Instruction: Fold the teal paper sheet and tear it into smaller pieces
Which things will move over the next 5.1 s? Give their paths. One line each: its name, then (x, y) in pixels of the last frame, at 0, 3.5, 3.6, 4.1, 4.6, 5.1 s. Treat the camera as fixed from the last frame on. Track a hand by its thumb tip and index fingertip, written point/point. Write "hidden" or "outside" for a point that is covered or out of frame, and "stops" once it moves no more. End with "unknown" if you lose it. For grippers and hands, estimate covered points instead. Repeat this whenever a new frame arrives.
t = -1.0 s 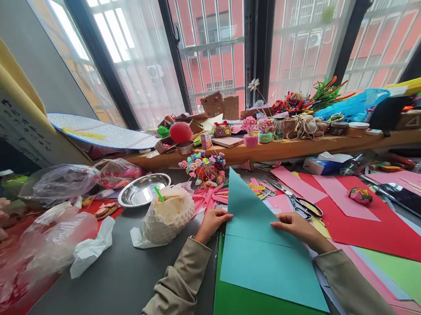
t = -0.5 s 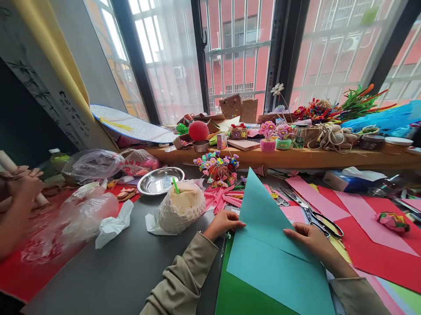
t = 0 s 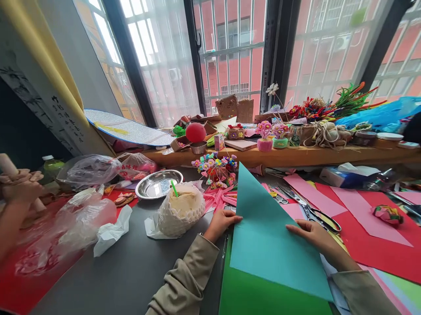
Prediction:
teal paper sheet: (268, 238) (265, 231) (265, 230) (265, 226) (267, 228) (269, 231)
left hand: (245, 217)/(238, 224) (242, 214)/(240, 215) (241, 213)/(239, 214) (241, 211)/(239, 213) (243, 213)/(240, 215) (243, 215)/(241, 217)

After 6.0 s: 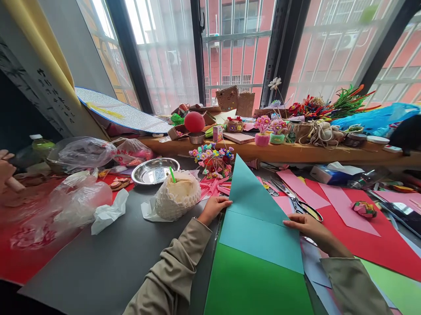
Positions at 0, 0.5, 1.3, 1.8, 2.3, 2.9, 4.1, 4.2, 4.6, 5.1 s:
teal paper sheet: (258, 220) (258, 221) (261, 227) (257, 225) (253, 219) (252, 217) (251, 245) stops
small pink patterned ruler: hidden hidden hidden hidden hidden hidden (281, 215) (280, 216) (283, 232) (306, 258)
left hand: (235, 203)/(232, 206) (236, 203)/(234, 206) (238, 206)/(236, 208) (236, 205)/(233, 207) (232, 202)/(230, 204) (232, 203)/(230, 205) (234, 214)/(226, 216) stops
right hand: (284, 220)/(281, 224) (283, 216)/(281, 221) (276, 220)/(284, 226) (277, 229)/(286, 231) (281, 228)/(283, 229) (283, 228)/(281, 225) (277, 214)/(273, 214) (275, 216)/(270, 216) (278, 227)/(275, 230) (306, 267)/(297, 266)

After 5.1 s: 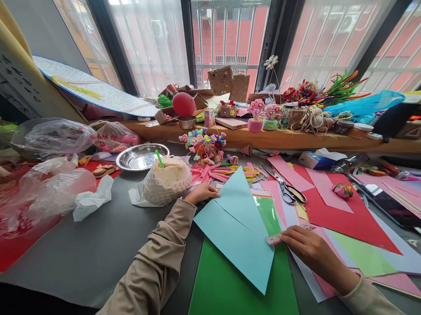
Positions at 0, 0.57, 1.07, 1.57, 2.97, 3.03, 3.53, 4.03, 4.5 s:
small pink patterned ruler: (289, 234) (286, 207) (275, 219) (294, 245) (295, 222) (293, 211) (262, 218) (289, 246) (257, 221)
right hand: (288, 243)/(280, 242) (276, 208)/(273, 208) (271, 221)/(267, 223) (296, 255)/(282, 251) (291, 224)/(287, 227) (283, 213)/(279, 215) (257, 218)/(258, 225) (288, 252)/(281, 256) (252, 214)/(252, 221)

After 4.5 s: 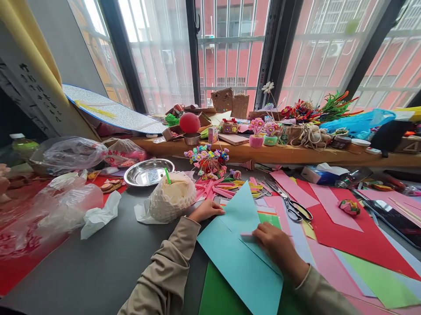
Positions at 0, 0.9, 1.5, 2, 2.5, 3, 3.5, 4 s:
teal paper sheet: (242, 247) (242, 246) (244, 252) (244, 254) (244, 254) (244, 254) (241, 265) hidden
small pink patterned ruler: (263, 238) (262, 239) (280, 239) (289, 253) (303, 278) (291, 255) (301, 283) (280, 261)
left hand: (229, 213)/(221, 217) (237, 255)/(240, 235) (262, 256)/(260, 225) unknown
right hand: (258, 231)/(258, 239) (256, 235)/(254, 244) (271, 236)/(271, 243) (281, 256)/(277, 259) (296, 292)/(287, 291) (284, 252)/(287, 263) (298, 282)/(292, 286) (275, 257)/(274, 263)

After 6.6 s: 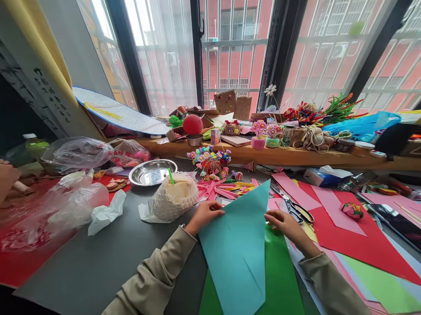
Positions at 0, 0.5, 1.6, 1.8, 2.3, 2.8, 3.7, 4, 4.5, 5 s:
teal paper sheet: (238, 247) (250, 224) (258, 243) (255, 237) (278, 258) (268, 264) (256, 269) (252, 267) (249, 266) (252, 247)
left hand: (228, 214)/(224, 212) (227, 205)/(225, 206) (234, 200)/(233, 201) (228, 199)/(226, 200) (230, 272)/(223, 290) (251, 279)/(260, 243) (254, 275)/(257, 239) (253, 266)/(257, 239) (241, 223)/(240, 215) (264, 205)/(265, 197)
right hand: (265, 215)/(264, 217) (267, 218)/(267, 220) (276, 223)/(275, 227) (283, 225)/(280, 227) (298, 219)/(297, 223) (275, 205)/(275, 205) (272, 243)/(264, 220) (255, 251)/(250, 223) (254, 253)/(253, 220) (263, 236)/(277, 204)

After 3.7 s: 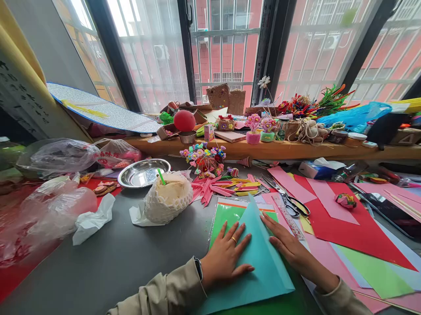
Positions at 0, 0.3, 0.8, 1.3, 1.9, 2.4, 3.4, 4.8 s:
teal paper sheet: (253, 267) (249, 265) (246, 264) (248, 247) (263, 190) (289, 209) (286, 208) (268, 215)
left hand: (252, 273)/(254, 236) (250, 264)/(254, 236) (236, 221)/(236, 213) (260, 202)/(260, 194) (272, 191)/(282, 177) (289, 215)/(303, 208) (281, 206)/(297, 198) (266, 191)/(268, 191)
right hand: (269, 239)/(260, 217) (251, 248)/(246, 220) (251, 250)/(249, 217) (259, 234)/(273, 200) (319, 183)/(282, 159) (334, 208)/(307, 199) (323, 196)/(324, 196) (300, 184)/(297, 186)

